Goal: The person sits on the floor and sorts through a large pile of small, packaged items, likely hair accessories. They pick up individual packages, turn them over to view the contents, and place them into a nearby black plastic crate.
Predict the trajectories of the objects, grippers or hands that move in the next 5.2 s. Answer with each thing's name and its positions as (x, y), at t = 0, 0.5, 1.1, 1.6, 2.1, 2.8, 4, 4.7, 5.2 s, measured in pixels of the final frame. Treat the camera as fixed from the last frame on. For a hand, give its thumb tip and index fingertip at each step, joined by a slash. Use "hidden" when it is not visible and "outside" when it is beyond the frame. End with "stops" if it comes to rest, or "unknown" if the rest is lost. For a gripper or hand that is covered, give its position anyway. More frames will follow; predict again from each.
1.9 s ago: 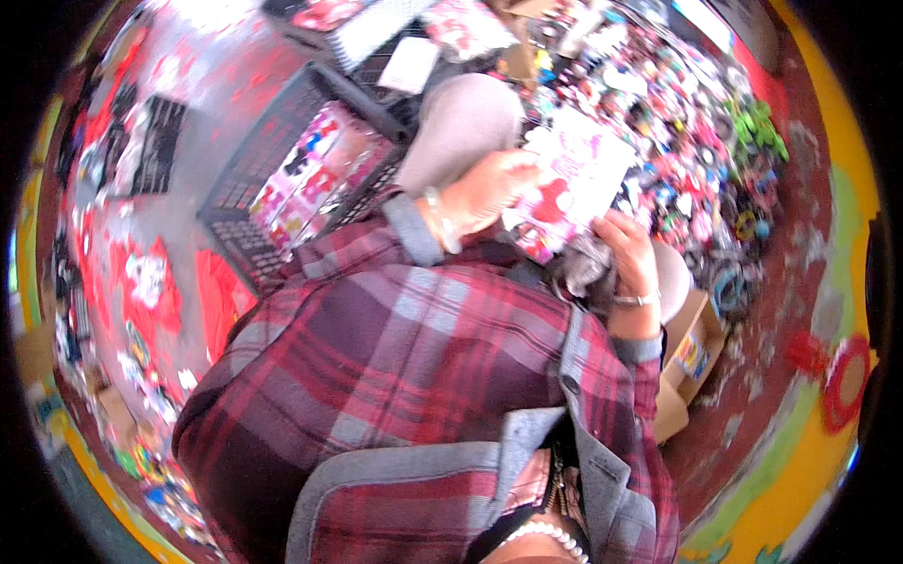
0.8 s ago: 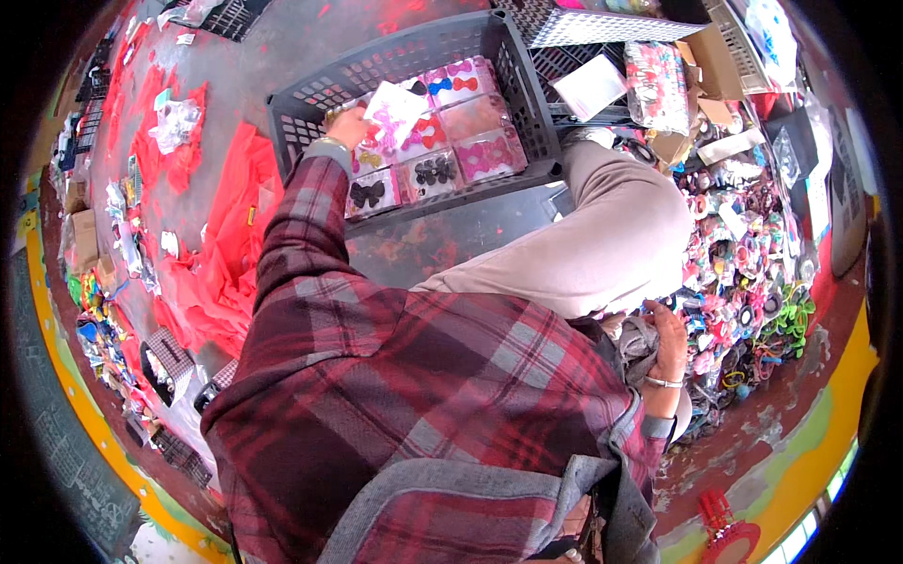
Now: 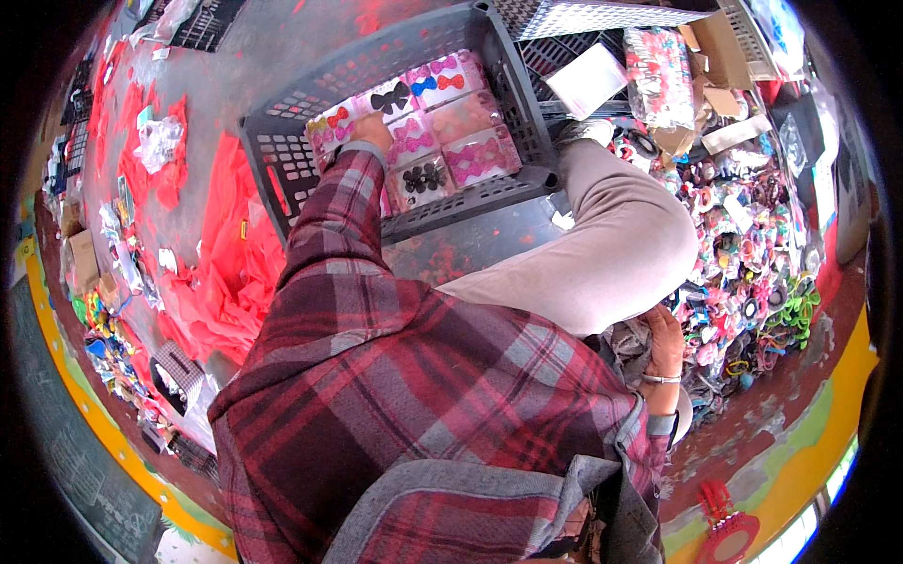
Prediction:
packet of red and pink hair clips: (332, 127) (351, 130) hidden hidden hidden hidden hidden hidden hidden
packet of pink and yellow bunny hair clips: hidden hidden (684, 282) (667, 250) (724, 252) (736, 313) (734, 316) (734, 313) (734, 321)
gray wiping cloth: (628, 343) (669, 356) (668, 327) (648, 259) (712, 301) (705, 362) (705, 355) (704, 362) (711, 363)
left hand: (381, 128)/(379, 120) (431, 107)/(421, 115) (786, 288)/(787, 285) (750, 290)/(749, 293) (749, 283)/(744, 280) (744, 313)/(742, 312) stops
right hand: (650, 304)/(641, 302) (703, 344)/(693, 331) (686, 310)/(684, 303) (661, 270)/(664, 256) (725, 281)/(725, 278) (728, 339)/(725, 345) (733, 334)/(730, 324) (729, 339)/(727, 322) (739, 341)/(732, 333)

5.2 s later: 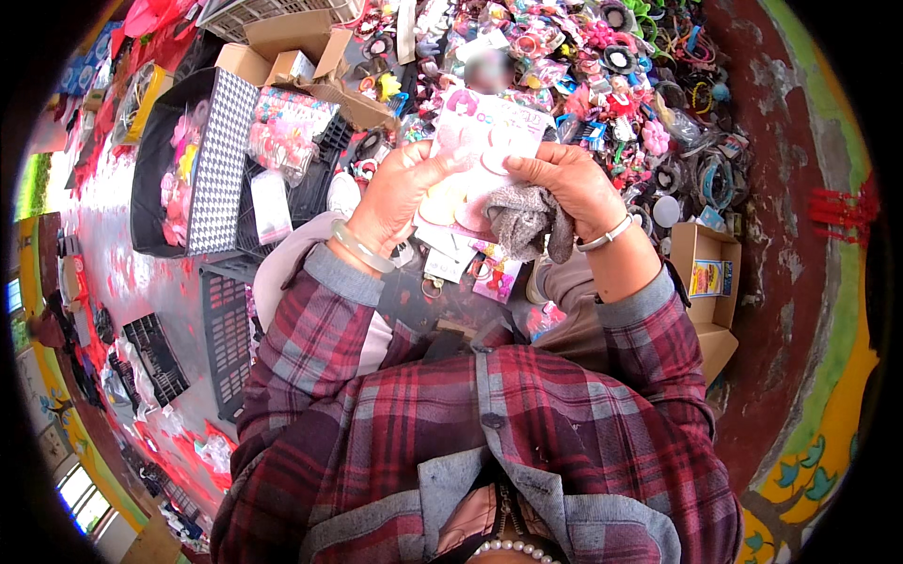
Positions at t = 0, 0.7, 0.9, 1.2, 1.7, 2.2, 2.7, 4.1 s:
packet of pink and yellow bunny hair clips: (481, 162) (509, 125) (506, 122) (501, 121) (491, 115) (483, 116) (477, 121) (468, 139)
gray wiping cloth: (526, 220) (543, 187) (541, 188) (534, 191) (526, 202) (508, 201) (502, 205) (519, 212)
left hand: (455, 159)/(470, 148) (464, 171)/(475, 153) (456, 167)/(469, 148) (448, 154)/(461, 143) (431, 138)/(445, 117) (432, 136)/(448, 121) (426, 142)/(444, 129) (429, 135)/(467, 109)
right hand: (512, 162)/(503, 166) (545, 126)/(538, 133) (545, 126)/(537, 132) (535, 131)/(528, 135) (521, 142)/(514, 152) (510, 151)/(502, 160) (504, 154)/(496, 163) (511, 149)/(493, 153)

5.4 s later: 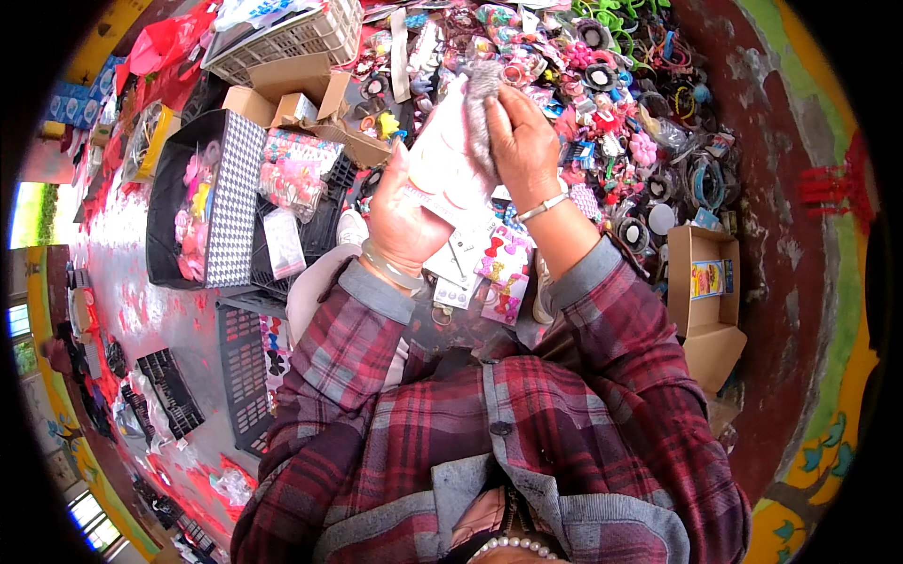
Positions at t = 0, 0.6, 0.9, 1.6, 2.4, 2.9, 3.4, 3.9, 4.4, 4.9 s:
packet of pink and yellow bunny hair clips: (453, 155) (452, 135) (467, 129) (448, 143) (477, 96) (398, 132) (441, 148) (436, 126) (449, 165) (450, 190)
gray wiping cloth: (483, 110) (548, 98) (402, 173) (530, 140) (535, 117) (476, 162) (442, 129) (396, 204) (460, 124) (433, 141)
left hand: (394, 140)/(454, 115) (376, 131)/(419, 101) (378, 142)/(429, 110) (357, 131)/(419, 103) (367, 134)/(407, 127) (368, 149)/(400, 122) (408, 149)/(447, 126) (358, 141)/(423, 125) (411, 144)/(456, 128) (416, 147)/(459, 132)
right hand: (491, 105)/(499, 90) (567, 113)/(563, 90) (417, 195)/(403, 145) (535, 97)/(512, 109) (520, 134)/(518, 113) (482, 173)/(469, 136) (458, 147)/(448, 111) (427, 210)/(395, 190) (472, 136)/(461, 98) (451, 159)/(435, 128)

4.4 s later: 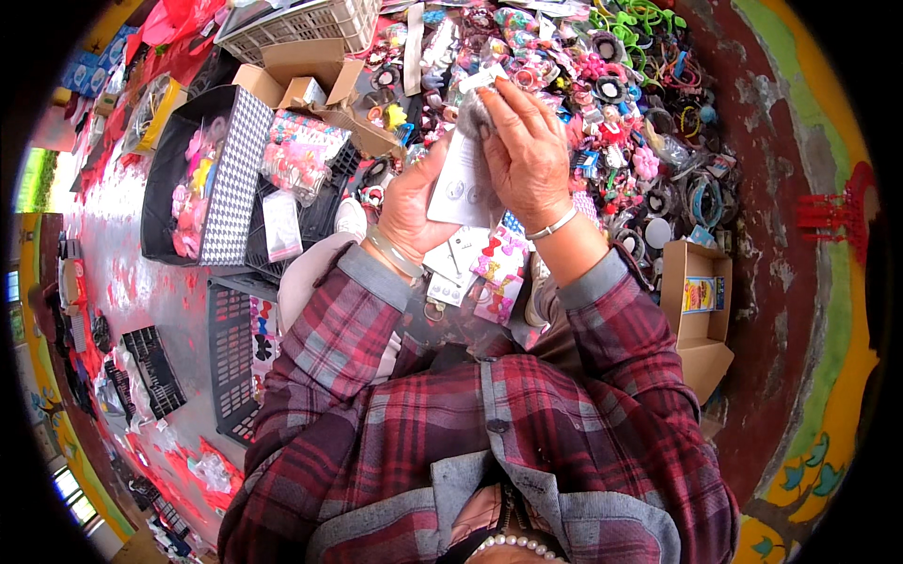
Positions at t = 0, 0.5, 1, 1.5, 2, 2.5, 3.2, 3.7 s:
packet of pink and yellow bunny hair clips: (464, 158) (463, 183) (469, 158) (461, 158) (460, 157) (457, 129) (461, 134) (484, 114)
gray wiping cloth: (480, 118) (451, 133) (512, 105) (524, 134) (546, 214) (538, 217) (527, 220) (525, 209)
left hand: (430, 134)/(475, 122) (434, 136)/(476, 127) (448, 156)/(469, 126) (434, 156)/(456, 121) (430, 168)/(447, 128) (404, 121)/(440, 106) (439, 140)/(451, 126) (459, 166)/(465, 153)
right hand: (490, 132)/(484, 94) (466, 153)/(455, 120) (524, 117)/(518, 87) (535, 118)/(528, 99) (512, 162)/(498, 161) (512, 157)/(493, 134) (492, 170)/(487, 177) (496, 155)/(493, 163)

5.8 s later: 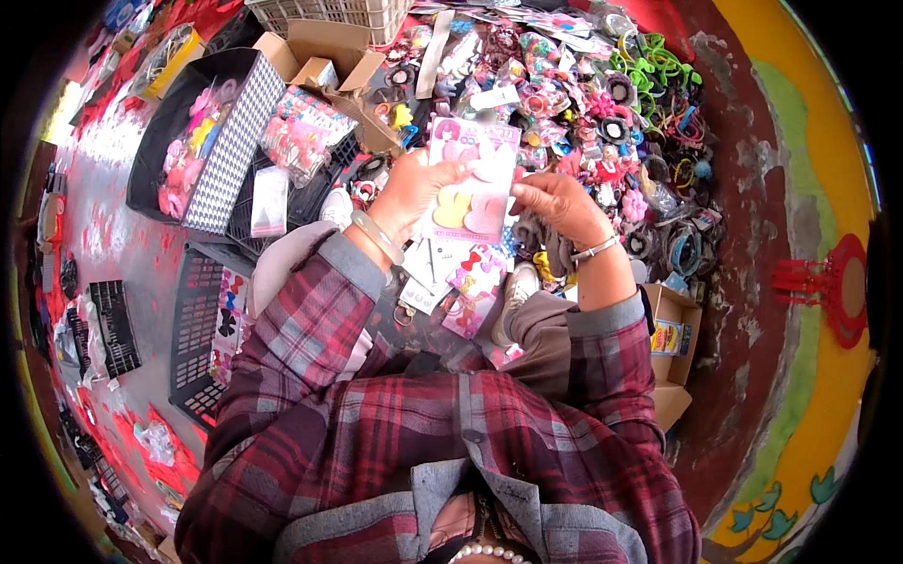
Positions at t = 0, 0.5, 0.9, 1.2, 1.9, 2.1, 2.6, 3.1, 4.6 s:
packet of pink and yellow bunny hair clips: (470, 180) (482, 197) (483, 202) (485, 216) (470, 198) (455, 217) (473, 189) (455, 177) (467, 204)
gray wiping cloth: (545, 240) (532, 235) (536, 240) (544, 247) (485, 169) (456, 150) (526, 173) (505, 173) (522, 211)
left hand: (472, 162)/(481, 152) (479, 176)/(486, 175) (480, 174)/(488, 178) (478, 180)/(497, 171) (436, 130)/(483, 132) (435, 131)/(482, 130) (451, 157)/(476, 155) (428, 146)/(452, 143) (442, 151)/(441, 152)
right hand: (511, 192)/(513, 201) (502, 195)/(503, 193) (501, 204)/(498, 194) (507, 210)/(497, 195) (514, 154)/(509, 122) (456, 179)/(456, 138) (536, 139)/(530, 140) (517, 143)/(496, 129) (505, 199)/(497, 182)

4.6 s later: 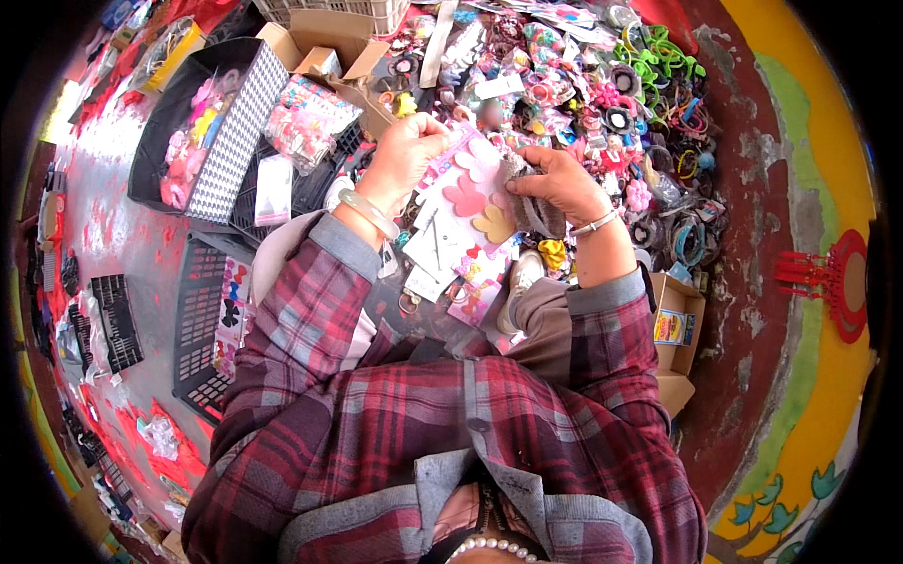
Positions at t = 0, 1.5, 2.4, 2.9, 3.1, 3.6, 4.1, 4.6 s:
packet of pink and yellow bunny hair clips: (474, 190) (477, 146) (459, 132) (473, 143) (482, 141) (489, 139) (476, 154) (457, 183)
gray wiping cloth: (529, 197) (540, 201) (551, 198) (526, 209) (532, 202) (536, 202) (528, 210) (523, 230)
left hand: (448, 137)/(448, 138) (418, 124)/(419, 126) (427, 129)/(432, 137) (440, 135)/(449, 141) (446, 138)/(458, 136) (451, 153)/(461, 148) (453, 145)/(463, 145) (452, 143)/(465, 139)
right hand: (513, 185)/(504, 168) (527, 156)/(516, 147) (551, 153)/(541, 152) (507, 165)/(501, 170) (518, 159)/(514, 166) (528, 157)/(522, 164) (511, 171)/(514, 178) (497, 194)/(509, 210)

